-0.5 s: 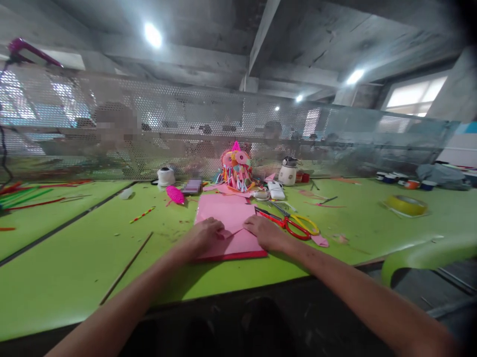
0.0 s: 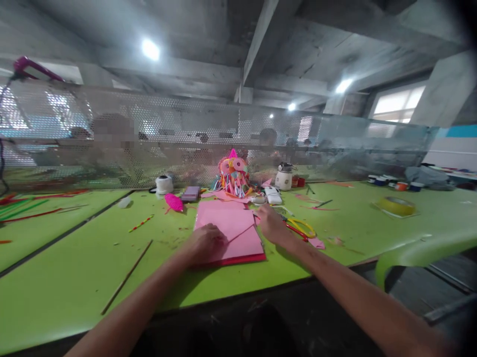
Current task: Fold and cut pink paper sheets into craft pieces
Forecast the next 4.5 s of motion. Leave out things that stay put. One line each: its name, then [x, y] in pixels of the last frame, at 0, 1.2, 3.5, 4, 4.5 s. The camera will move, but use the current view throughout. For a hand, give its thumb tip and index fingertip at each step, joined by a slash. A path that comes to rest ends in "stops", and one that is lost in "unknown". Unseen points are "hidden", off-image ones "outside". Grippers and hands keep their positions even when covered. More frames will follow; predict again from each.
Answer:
right hand: [259, 222]/[253, 223] [246, 239]/[239, 242] [247, 248]/[228, 245] [257, 235]/[247, 235] [260, 230]/[251, 232]

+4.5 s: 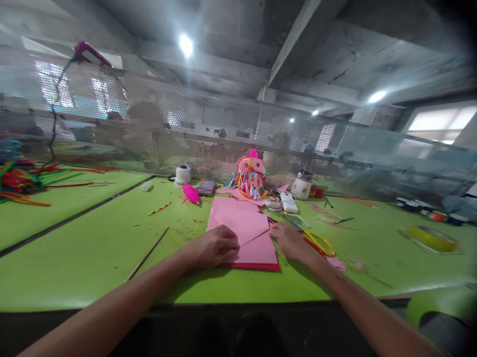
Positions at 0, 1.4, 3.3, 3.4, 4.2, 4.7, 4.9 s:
folded pink paper sheet: [242, 227] [241, 230] [243, 224] [242, 224] [245, 235] [244, 243] [242, 245]
right hand: [275, 236]/[265, 236] [257, 233]/[257, 227] [261, 222]/[261, 222] [260, 223]/[261, 223] [263, 237]/[257, 228] [267, 242]/[260, 240] [268, 242]/[262, 243]

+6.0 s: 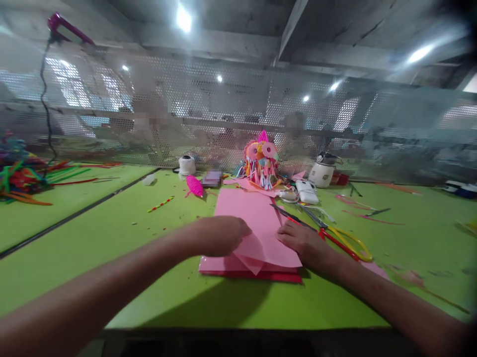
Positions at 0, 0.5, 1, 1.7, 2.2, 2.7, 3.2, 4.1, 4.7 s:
left hand: [243, 241]/[249, 238] [265, 289]/[259, 241] [263, 284]/[260, 243] [256, 279]/[261, 243] [251, 277]/[260, 243] [252, 277]/[261, 247] [253, 276]/[262, 246] [252, 272]/[262, 242] [251, 272]/[262, 242]

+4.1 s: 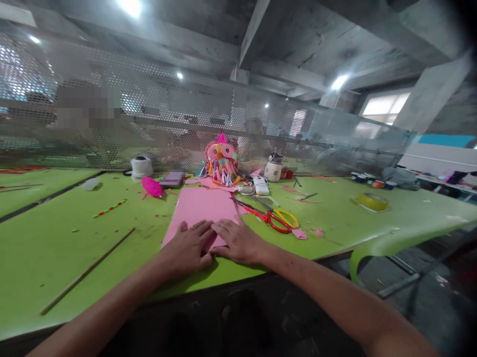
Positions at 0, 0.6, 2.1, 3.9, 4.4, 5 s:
folded pink paper sheet: [213, 236] [218, 235] [210, 240] [200, 221] [202, 215] [204, 214]
left hand: [209, 254]/[220, 229] [209, 254]/[219, 230] [215, 261]/[214, 230] [216, 235]/[216, 232] [201, 223]/[212, 222] [203, 224]/[205, 206]
right hand: [210, 256]/[210, 228] [239, 251]/[239, 224] [218, 247]/[219, 229] [215, 261]/[208, 262] [247, 211]/[249, 213] [242, 208]/[239, 208]

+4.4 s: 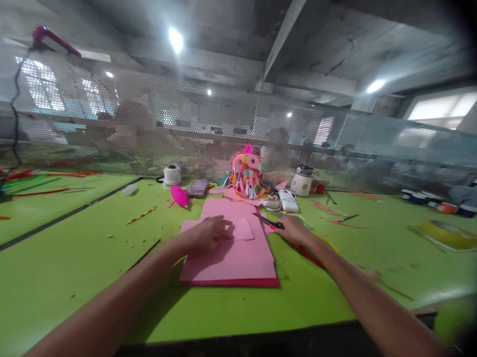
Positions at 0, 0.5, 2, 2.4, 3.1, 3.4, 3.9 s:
folded pink paper sheet: [227, 230] [229, 230] [231, 234] [230, 236] [231, 238] [232, 241] [230, 234]
black and red utility knife: [271, 223] [265, 222] [270, 225] [269, 224] [267, 227] [264, 233] [273, 237]
left hand: [226, 240]/[237, 240] [227, 241]/[230, 220] [233, 232]/[240, 221] [234, 234]/[235, 232] [230, 235]/[231, 240] [236, 246]/[234, 245] [235, 237]/[233, 232]
right hand: [274, 230]/[277, 232] [269, 226]/[265, 224] [277, 230]/[270, 223] [279, 228]/[272, 222] [276, 232]/[270, 226] [273, 237]/[267, 233] [276, 244]/[269, 238]

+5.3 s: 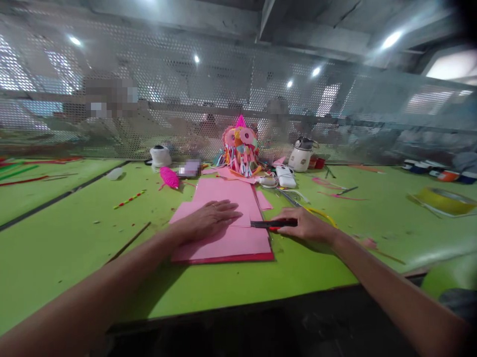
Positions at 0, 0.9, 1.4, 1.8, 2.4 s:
left hand: [231, 221]/[242, 216] [230, 221]/[242, 215] [228, 218]/[242, 210] [228, 217]/[241, 206] [230, 218]/[241, 206]
right hand: [278, 230]/[268, 224] [275, 233]/[266, 227] [273, 234]/[265, 228] [271, 234]/[264, 229] [267, 233]/[260, 227]

